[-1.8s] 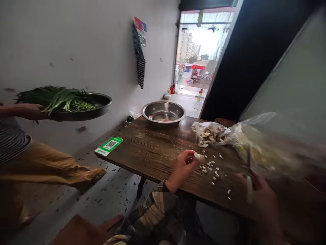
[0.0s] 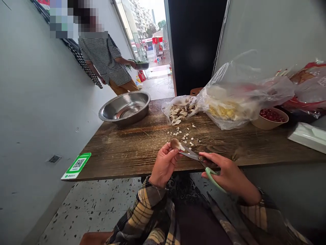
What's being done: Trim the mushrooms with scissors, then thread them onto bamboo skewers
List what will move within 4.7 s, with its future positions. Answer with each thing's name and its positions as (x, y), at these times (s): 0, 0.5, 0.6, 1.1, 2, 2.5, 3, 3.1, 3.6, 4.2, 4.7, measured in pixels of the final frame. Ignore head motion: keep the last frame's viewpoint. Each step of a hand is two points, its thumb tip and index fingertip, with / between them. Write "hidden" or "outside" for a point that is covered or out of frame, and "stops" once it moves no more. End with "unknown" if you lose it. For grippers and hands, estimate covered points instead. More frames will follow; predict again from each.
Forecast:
green-handled scissors: (203, 161) (201, 160) (201, 160) (201, 162) (209, 164) (191, 151) (193, 152) (193, 152) (205, 147) (233, 138) (236, 139)
single oyster mushroom: (176, 144) (176, 146) (176, 146) (175, 147) (171, 149) (183, 156) (181, 162) (183, 159) (188, 151) (172, 111) hidden
left hand: (179, 149)/(177, 145) (179, 151)/(177, 148) (179, 152)/(178, 148) (179, 153)/(177, 150) (174, 151)/(173, 148) (189, 163)/(187, 160) (187, 167)/(185, 165) (190, 166)/(188, 163) (196, 157)/(189, 157) (179, 112)/(175, 108) (220, 192)/(228, 167)
right hand: (203, 172)/(198, 154) (200, 172)/(195, 152) (200, 173)/(195, 152) (200, 174)/(195, 155) (208, 171)/(204, 158) (189, 160)/(188, 147) (194, 160)/(190, 149) (193, 160)/(190, 149) (202, 153)/(203, 143) (227, 140)/(225, 136) (228, 140)/(227, 136)

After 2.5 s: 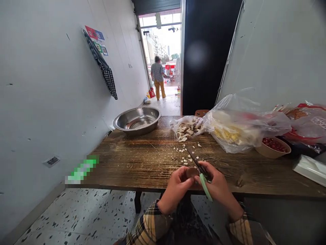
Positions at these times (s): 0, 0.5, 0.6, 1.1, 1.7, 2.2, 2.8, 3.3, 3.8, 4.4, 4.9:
green-handled scissors: (200, 169) (201, 170) (202, 170) (218, 164) (248, 157) (248, 155) (249, 158) (249, 158) (246, 154) (248, 153) (250, 160)
single oyster mushroom: (192, 173) (190, 178) (192, 176) (196, 169) (182, 128) hidden hidden hidden hidden hidden hidden
left hand: (198, 180)/(195, 177) (195, 185)/(193, 182) (199, 184)/(196, 181) (204, 175)/(197, 175) (189, 130)/(185, 126) (228, 220)/(236, 192) (214, 173)/(214, 156) (223, 150)/(220, 145) (223, 142)/(220, 136) (221, 141)/(213, 132) (211, 149)/(204, 140)
right hand: (197, 178)/(196, 165) (202, 178)/(198, 167) (201, 178)/(198, 167) (210, 173)/(210, 163) (234, 163)/(232, 159) (236, 163)/(234, 159) (235, 164)/(233, 161) (232, 163)/(231, 161) stops

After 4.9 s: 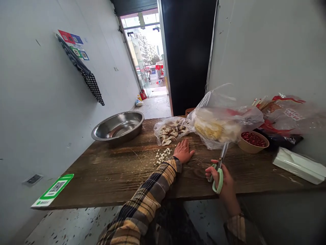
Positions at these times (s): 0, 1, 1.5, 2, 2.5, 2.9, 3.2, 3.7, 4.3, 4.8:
green-handled scissors: (219, 166) (204, 166) (194, 168) (188, 167) stops
pile of white mushroom trimmings: (163, 156) (163, 156) (165, 154) (168, 156) (167, 158) (160, 159) (160, 155) (159, 154) (153, 154) (147, 153)
left hand: (195, 151)/(189, 142) (157, 177)/(152, 159) (168, 161)/(164, 147) (163, 157)/(166, 148) (155, 147)/(158, 142) (147, 142)/(149, 140) (147, 142)/(149, 142) (151, 144)/(152, 146) (146, 143)/(152, 144) (149, 144)/(150, 148)
right hand: (211, 167)/(211, 162) (213, 169)/(212, 159) (199, 161)/(198, 154) (175, 148)/(172, 145) (165, 150)/(163, 143) (157, 170)/(157, 149) (156, 158)/(158, 154) (158, 154)/(163, 157) (141, 143)/(144, 147) (139, 135)/(141, 142)

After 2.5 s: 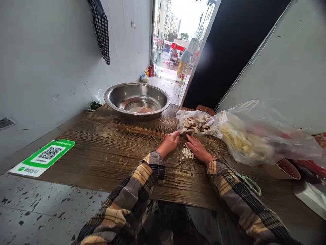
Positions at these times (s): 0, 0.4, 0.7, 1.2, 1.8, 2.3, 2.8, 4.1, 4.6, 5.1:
pile of white mushroom trimmings: (187, 152) (185, 153) (181, 148) (182, 147) (178, 145) (174, 143) (172, 140) (174, 143) (176, 145) (173, 142)
left hand: (179, 137)/(182, 133) (173, 130)/(175, 128) (174, 130)/(175, 129) (179, 133)/(179, 136) (172, 130)/(179, 134) (174, 133)/(177, 137) (173, 133)/(175, 133) (178, 136)/(180, 138) (180, 134)/(182, 139) (178, 134)/(178, 137)
right hand: (187, 143)/(184, 135) (179, 164)/(182, 141) (177, 150)/(178, 145) (182, 146)/(185, 151) (170, 129)/(170, 135) (175, 119)/(170, 128) (196, 151)/(195, 147) (186, 158)/(182, 159) (181, 138)/(179, 136) (179, 149)/(178, 145)

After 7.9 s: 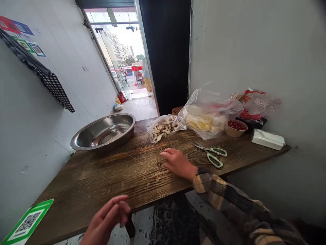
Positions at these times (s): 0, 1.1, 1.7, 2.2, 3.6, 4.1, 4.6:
clear plastic bag of mushrooms: (165, 127) (164, 127) (163, 134) (166, 136) (169, 144) stops
left hand: (119, 205)/(127, 199) (152, 136)/(151, 136) (151, 140)/(149, 142) unknown
right hand: (164, 164)/(160, 155) (211, 150)/(206, 143) (178, 135)/(176, 124) (177, 124)/(176, 126) (166, 123)/(166, 126) (169, 135)/(163, 128) (175, 128)/(173, 128)

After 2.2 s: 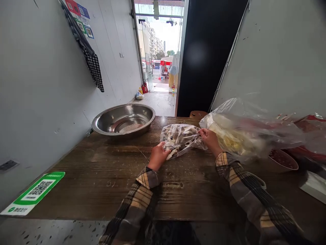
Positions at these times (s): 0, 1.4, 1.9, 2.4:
clear plastic bag of mushrooms: (182, 140) (185, 151) stops
right hand: (200, 131)/(198, 133) (189, 127)/(188, 131) (191, 144)/(185, 133) (197, 135)/(194, 135)

